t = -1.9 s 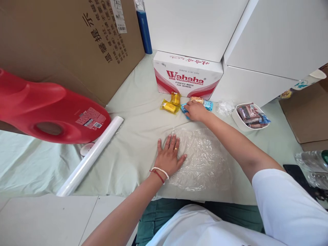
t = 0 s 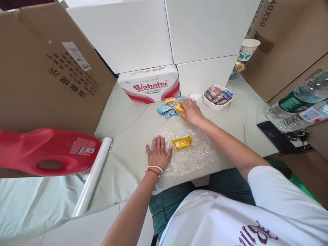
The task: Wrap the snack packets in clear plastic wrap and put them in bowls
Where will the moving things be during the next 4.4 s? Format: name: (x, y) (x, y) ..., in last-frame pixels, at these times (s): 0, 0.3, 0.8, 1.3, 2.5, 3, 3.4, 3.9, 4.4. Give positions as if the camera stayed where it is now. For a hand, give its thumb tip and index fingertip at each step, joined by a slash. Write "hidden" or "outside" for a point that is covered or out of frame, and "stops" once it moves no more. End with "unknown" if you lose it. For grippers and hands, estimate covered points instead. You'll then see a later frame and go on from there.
clear plastic wrap sheet: (187, 147) (187, 147) (187, 147) (181, 146) (180, 143) (181, 148) (182, 146) (184, 146) (187, 143)
right hand: (181, 115)/(180, 103) (179, 148)/(176, 141) (185, 155)/(179, 144) (206, 161)/(201, 161) (178, 137)/(176, 137) (183, 155)/(180, 156) (181, 155)/(179, 156) (179, 155)/(179, 156) (187, 160)/(180, 159)

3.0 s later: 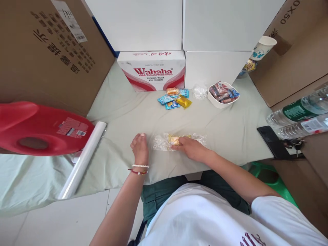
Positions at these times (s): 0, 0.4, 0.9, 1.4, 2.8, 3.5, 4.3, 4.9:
yellow snack packet: (176, 141) (175, 140) (175, 141) (179, 137) (191, 123) (227, 87) (230, 87) (230, 87)
clear plastic wrap sheet: (178, 141) (180, 140) (182, 141) (185, 138) (192, 125) (227, 87) (230, 87) (230, 87)
clear plastic wrap sheet: (200, 92) (200, 92) (200, 92) (200, 92) (200, 92) (200, 92) (193, 94) (204, 146)
left hand: (147, 137)/(151, 135) (158, 134)/(160, 134) (165, 142)/(162, 134) (178, 141)/(180, 139) (157, 160)/(158, 153) (157, 160)/(159, 152) (156, 161)/(159, 153) (186, 149)/(184, 147)
right hand: (179, 149)/(176, 150) (177, 149)/(176, 150) (176, 149)/(176, 149) (184, 155)/(176, 153) (196, 127)/(192, 122) (228, 82)/(228, 85) (194, 91)/(193, 92) (208, 136)/(211, 139)

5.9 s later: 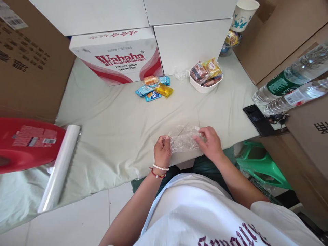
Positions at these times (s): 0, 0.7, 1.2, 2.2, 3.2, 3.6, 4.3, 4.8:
yellow snack packet: (164, 90) (164, 90) (164, 90) (164, 90) (164, 90) (164, 90) (164, 90) (163, 112)
clear plastic wrap sheet: (183, 139) (189, 138) (191, 145) (162, 138) (172, 135) (170, 137) (163, 133) (163, 133)
left hand: (170, 136)/(170, 141) (164, 146)/(162, 141) (187, 139)/(184, 141) (135, 134)/(134, 137) (155, 136)/(151, 126) (159, 138)/(152, 126) (155, 141)/(150, 129) (155, 140)/(149, 129)
right hand: (195, 135)/(197, 133) (216, 126)/(217, 128) (212, 125)/(211, 127) (186, 122)/(189, 123) (191, 125)/(192, 126) (187, 132)/(182, 128) (172, 102)/(170, 92) (168, 117)/(163, 108)

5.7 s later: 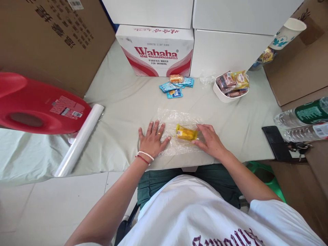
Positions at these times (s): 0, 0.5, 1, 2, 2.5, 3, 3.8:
yellow snack packet: (187, 133) (186, 132) (186, 132) (185, 131) (196, 122) (177, 134) (176, 134)
left hand: (169, 137)/(165, 124) (168, 136)/(165, 124) (169, 137)/(165, 123) (169, 138)/(164, 124) (170, 138)/(164, 124) (166, 138)/(162, 124) (152, 154)/(162, 140)
right hand: (194, 141)/(195, 125) (201, 147)/(197, 147) (201, 150)/(199, 145) (186, 138)/(187, 125) (197, 129)/(193, 118) (181, 141)/(179, 129) (190, 129)/(188, 132)

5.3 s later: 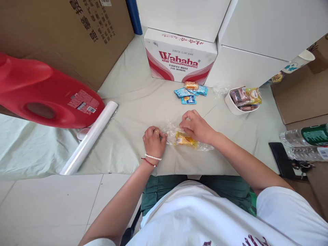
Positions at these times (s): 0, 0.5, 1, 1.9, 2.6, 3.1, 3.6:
yellow snack packet: (186, 140) (181, 139) (188, 139) (178, 136) (272, 84) (253, 90) (282, 78)
clear plastic wrap sheet: (186, 138) (187, 140) (194, 141) (180, 136) (272, 84) (253, 90) (282, 78)
left hand: (165, 135)/(162, 137) (167, 134)/(165, 137) (186, 147)/(189, 139) (167, 154)/(171, 148) (162, 152)/(164, 147) stops
right hand: (184, 127)/(180, 129) (183, 150)/(176, 147) (202, 140)/(202, 134) (172, 143)/(179, 132) (280, 73)/(280, 73) (258, 80)/(257, 82) (239, 115)/(241, 111)

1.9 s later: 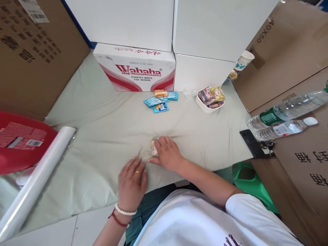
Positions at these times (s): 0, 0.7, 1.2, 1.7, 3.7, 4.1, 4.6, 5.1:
yellow snack packet: (155, 148) (229, 82) (218, 89) (236, 75) stops
clear plastic wrap sheet: (155, 148) (229, 82) (218, 89) (236, 75) stops
clear plastic wrap sheet: (190, 94) (190, 94) (190, 94) (190, 94) (189, 92) (187, 117) (188, 156) (195, 153)
white bowl of snacks: (210, 100) (210, 100) (210, 100) (209, 99) (231, 84) stops
left hand: (145, 170)/(148, 163) (139, 169)/(140, 164) (138, 169)/(140, 164) (138, 170)/(139, 164) (139, 171)/(142, 159) (139, 169)/(142, 164) (186, 159)/(181, 159) (188, 167)/(187, 163)
right hand: (149, 157)/(155, 144) (230, 73)/(230, 73) (217, 80)/(218, 81) (210, 113)/(211, 109) (200, 94)/(199, 94) (190, 111)/(190, 115) (196, 139)/(197, 144) (206, 136)/(203, 142)

